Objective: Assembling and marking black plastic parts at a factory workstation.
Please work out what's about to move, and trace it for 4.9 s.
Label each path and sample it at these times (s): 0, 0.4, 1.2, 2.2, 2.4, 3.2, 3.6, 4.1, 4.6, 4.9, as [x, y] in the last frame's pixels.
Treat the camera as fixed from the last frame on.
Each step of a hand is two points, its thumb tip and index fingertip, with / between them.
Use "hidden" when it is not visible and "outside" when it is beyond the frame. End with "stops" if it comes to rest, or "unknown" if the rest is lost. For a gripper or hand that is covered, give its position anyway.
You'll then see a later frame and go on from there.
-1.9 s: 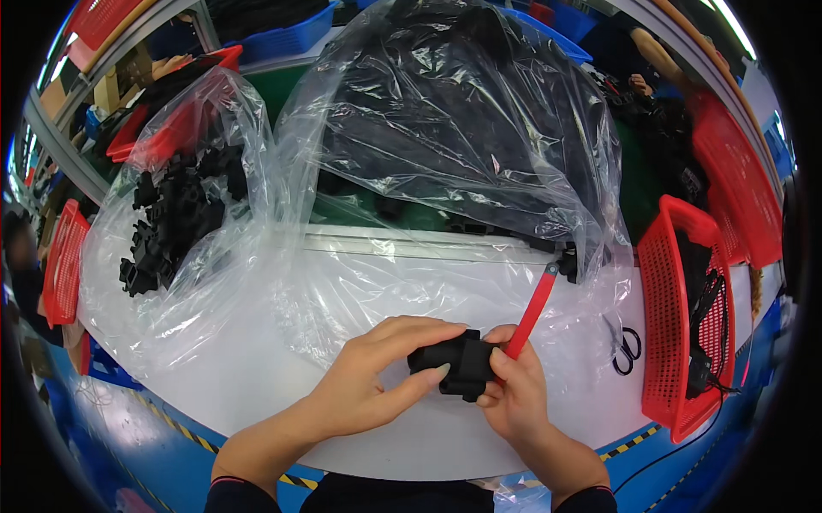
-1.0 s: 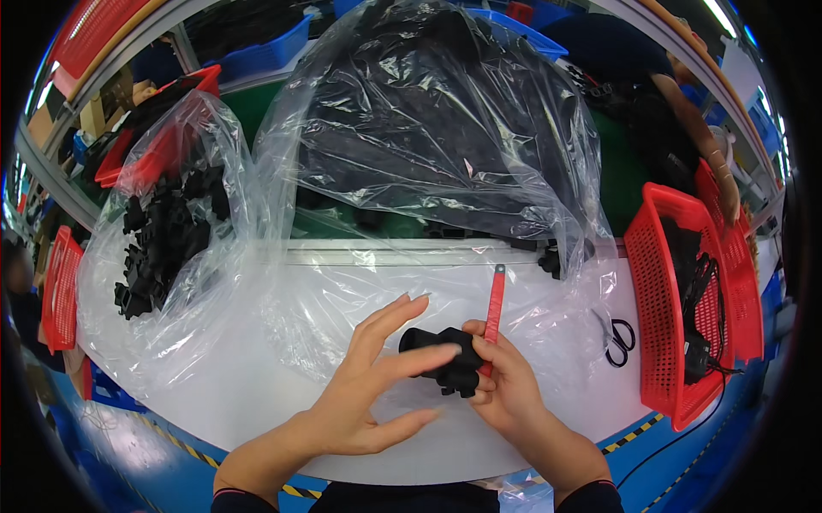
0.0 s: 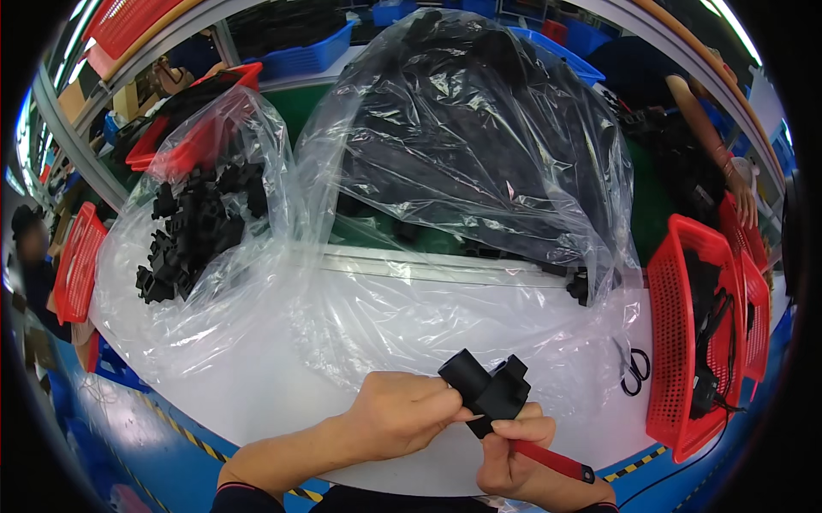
black plastic part: [489, 389] [467, 388] [485, 378] [468, 379] [466, 381] [468, 384] [473, 382] [471, 385] [486, 376] [484, 380]
red utility knife: [550, 459] [553, 345] [539, 332] [521, 418] [520, 418] [540, 435] [555, 423] [542, 432] [535, 377] [516, 375]
left hand: [467, 413]/[434, 413] [420, 342]/[425, 317] [427, 388]/[457, 332] [451, 403]/[446, 361] [453, 402]/[446, 366] [448, 406]/[446, 374] [444, 398]/[449, 369] [442, 396]/[446, 381] [459, 406]/[465, 371] [458, 414]/[460, 380]
right hand: [486, 433]/[501, 425] [509, 384]/[508, 370] [521, 356]/[508, 350] [482, 405]/[497, 388] [483, 405]/[494, 389] [480, 410]/[496, 402] [485, 406]/[506, 399] [481, 408]/[496, 402] [473, 409]/[517, 360] [473, 406]/[513, 357]

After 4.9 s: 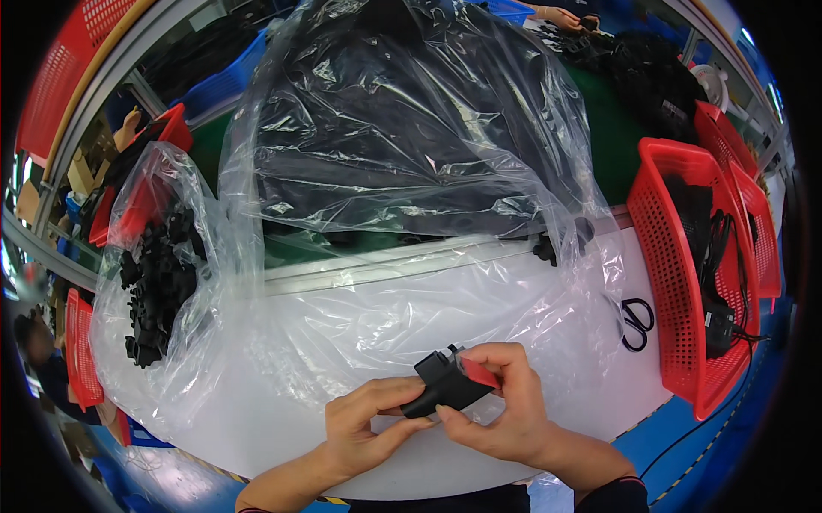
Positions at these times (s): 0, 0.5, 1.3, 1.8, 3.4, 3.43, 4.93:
black plastic part: [444, 385] [438, 388] [445, 390] [446, 376] [430, 374] [432, 376] [417, 413]
red utility knife: [479, 373] [467, 385] [474, 405] [500, 364] [439, 455] [445, 459] [503, 361]
left hand: [428, 422]/[418, 389] [420, 415]/[418, 390] [426, 424]/[428, 401] [426, 413]/[415, 378] [390, 386]/[419, 342] [395, 385]/[425, 344] [434, 445]/[435, 364]
right hand: [438, 414]/[469, 356] [442, 417]/[456, 360] [444, 412]/[454, 370] [437, 417]/[465, 343] [450, 408]/[420, 414] [448, 412]/[421, 417] [450, 392]/[426, 377]

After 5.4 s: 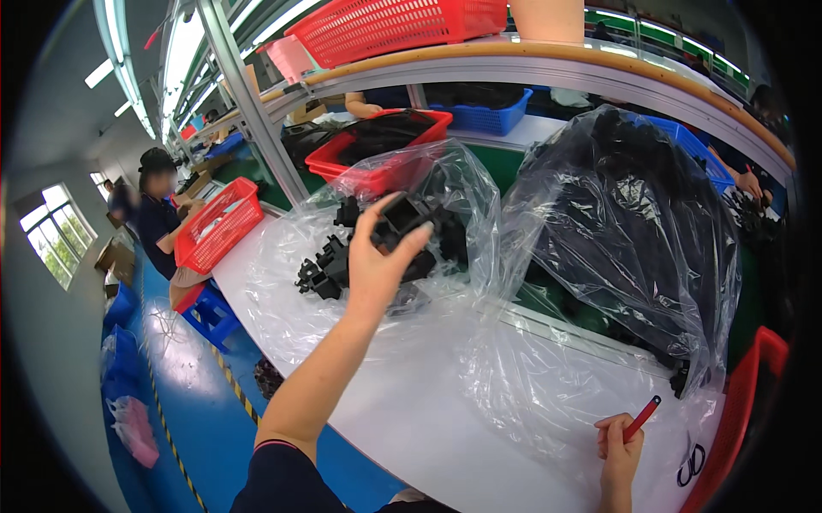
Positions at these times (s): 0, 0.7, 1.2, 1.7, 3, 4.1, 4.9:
black plastic part: hidden hidden hidden hidden [597, 339] [580, 431] [567, 443]
red utility knife: [640, 421] [633, 411] [642, 419] [632, 429] [647, 403] [630, 420] [619, 439]
smaller clear plastic bag of black parts: [379, 250] [377, 264] [364, 253] stops
left hand: [429, 232]/[407, 202] [282, 228]/[283, 246] [225, 173]/[220, 161] [344, 198]/[340, 191] [605, 366]/[595, 298] [557, 455]/[555, 404] [551, 466]/[563, 426]
right hand: [618, 417]/[602, 431] [607, 417]/[600, 424] [612, 419]/[606, 424] [600, 432]/[598, 423] [622, 414]/[620, 397] [577, 465]/[597, 418] [576, 460]/[588, 431]

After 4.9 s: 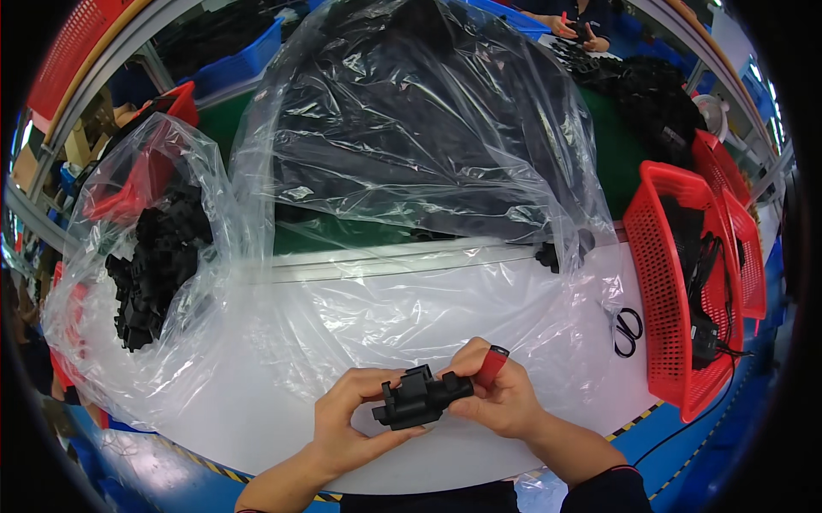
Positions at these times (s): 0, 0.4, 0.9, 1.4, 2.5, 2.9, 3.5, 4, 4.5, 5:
black plastic part: [420, 398] [419, 393] [430, 397] [410, 395] [428, 405] [429, 404] [424, 407] [419, 401] [404, 406] [398, 415]
red utility knife: [491, 367] [495, 364] [489, 411] [450, 364] [462, 389] [463, 393] [457, 401] [464, 421] [452, 405] [444, 420]
left hand: [420, 426]/[400, 381] [419, 425]/[399, 372] [418, 425]/[409, 373] [416, 435]/[398, 365] [408, 426]/[399, 402] [404, 422]/[401, 394] [401, 422]/[400, 404] [390, 405]/[396, 383] [377, 394]/[386, 370] [361, 400]/[411, 364]
right hand: [445, 413]/[440, 374] [445, 406]/[441, 374] [434, 432]/[433, 387] [426, 444]/[430, 360] [429, 434]/[431, 369] [425, 436]/[434, 370] [424, 433]/[430, 372] [425, 442]/[433, 377] [423, 445]/[427, 384] [430, 444]/[420, 406]

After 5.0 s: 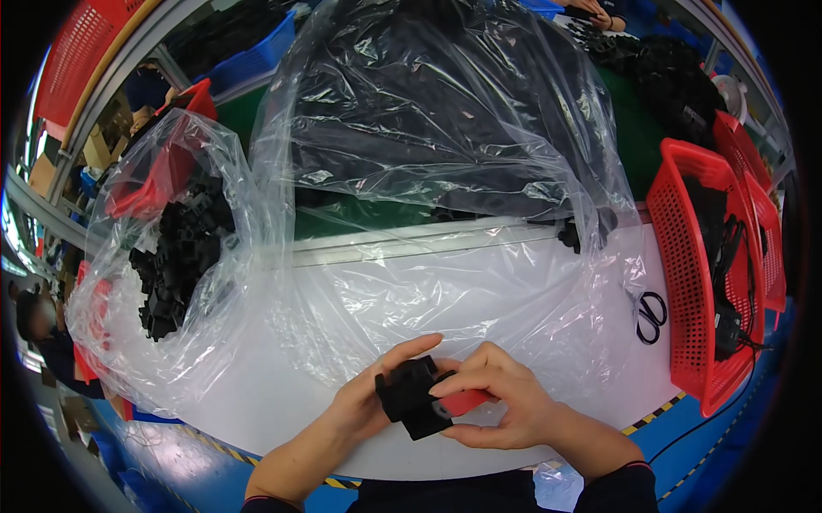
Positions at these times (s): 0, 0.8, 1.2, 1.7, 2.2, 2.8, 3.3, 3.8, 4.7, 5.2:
black plastic part: [415, 398] [449, 399] [447, 398] [449, 397] [446, 391] hidden hidden hidden hidden hidden
black plastic part: hidden hidden hidden hidden hidden hidden [458, 211] [418, 338] [470, 341] [460, 372]
red utility knife: [461, 403] [480, 357] [465, 370] [466, 371] [485, 351] [527, 302] [518, 308] [476, 319] [531, 308] [517, 348]
left hand: [378, 381]/[431, 345] [428, 420]/[408, 405] [425, 416]/[410, 400] [422, 420]/[415, 396] [443, 421]/[438, 338] [222, 229]/[241, 207] [473, 224]/[461, 177] [435, 361]/[396, 322] [441, 383]/[435, 334] [442, 404]/[430, 359]
right hand: [447, 428]/[437, 388] [458, 419]/[449, 364] [453, 419]/[447, 366] [450, 418]/[448, 361] [462, 409]/[461, 349] [515, 324]/[482, 319] [517, 326]/[481, 308] [456, 370]/[464, 321] [491, 361]/[501, 302] [469, 406]/[473, 340]

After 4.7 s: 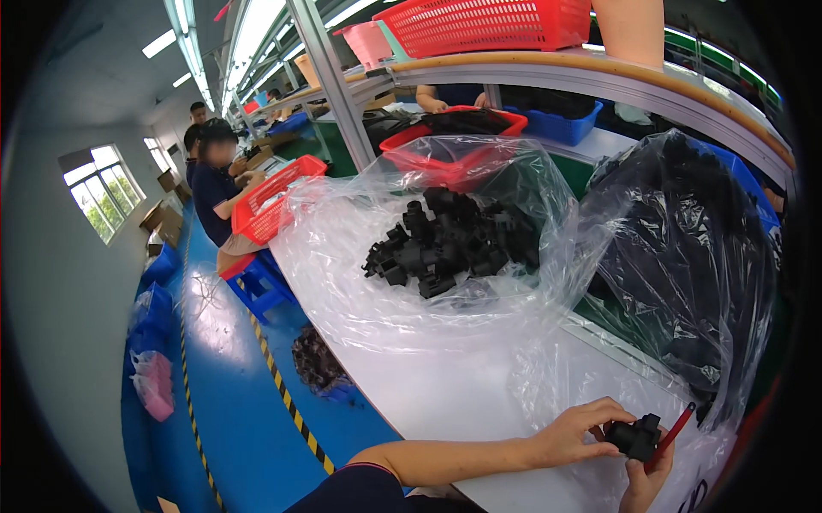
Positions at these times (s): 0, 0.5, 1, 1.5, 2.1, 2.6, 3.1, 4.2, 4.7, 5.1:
black plastic part: [635, 437] [620, 452] [615, 452] [616, 451] [617, 451] [613, 453] [617, 447] [616, 460] [608, 470] [603, 473]
red utility knife: [669, 437] [654, 454] [647, 453] [648, 449] [648, 450] [644, 453] [643, 451] [647, 454] [636, 466] [631, 472]
left hand: [614, 451]/[631, 420] [597, 468]/[616, 434] [596, 458]/[609, 438] [595, 462]/[608, 436] [597, 457]/[602, 440] [594, 455]/[599, 442] [595, 453]/[605, 436] [591, 469]/[613, 438] [578, 462]/[603, 449] [573, 467]/[596, 455]
right hand: [628, 460]/[654, 427] [605, 478]/[639, 437] [599, 477]/[629, 438] [602, 475]/[629, 437] [603, 474]/[630, 438] [596, 481]/[625, 444] [602, 475]/[630, 436] [601, 485]/[621, 440] [598, 490]/[612, 454] [598, 493]/[610, 456]

